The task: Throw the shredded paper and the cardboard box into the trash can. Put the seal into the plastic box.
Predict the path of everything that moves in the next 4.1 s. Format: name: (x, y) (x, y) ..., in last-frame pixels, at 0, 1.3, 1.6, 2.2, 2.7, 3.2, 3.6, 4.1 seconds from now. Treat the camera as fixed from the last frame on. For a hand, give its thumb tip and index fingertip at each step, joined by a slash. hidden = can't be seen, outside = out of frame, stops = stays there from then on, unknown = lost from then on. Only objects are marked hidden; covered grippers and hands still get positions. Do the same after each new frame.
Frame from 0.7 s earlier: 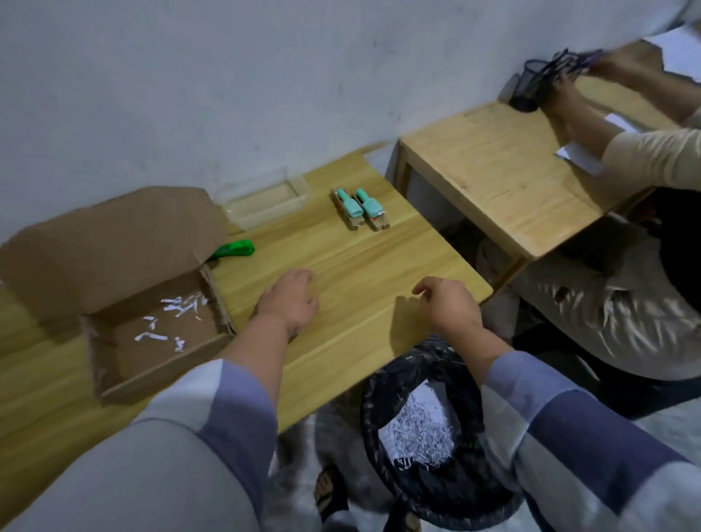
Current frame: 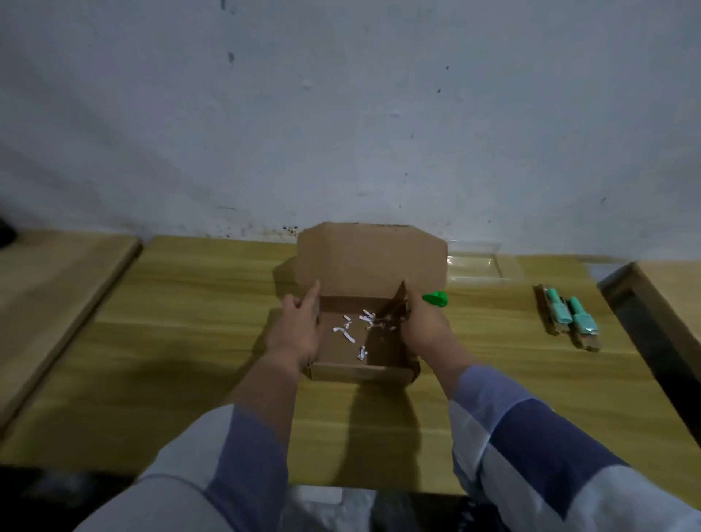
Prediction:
brown cardboard box with paper shreds: (367, 307) outside outside outside outside outside hidden hidden
pair of mint-green seals: (570, 316) (570, 316) (570, 316) (570, 316) (570, 316) (570, 316) (563, 304) (551, 285)
left hand: (320, 323)/(317, 280) outside outside outside outside (501, 335)/(496, 315) (469, 269)/(430, 244) (474, 268)/(432, 240)
right hand: (409, 322)/(408, 278) outside outside outside outside (609, 372)/(604, 356) (540, 311)/(588, 314) (541, 294)/(574, 291)

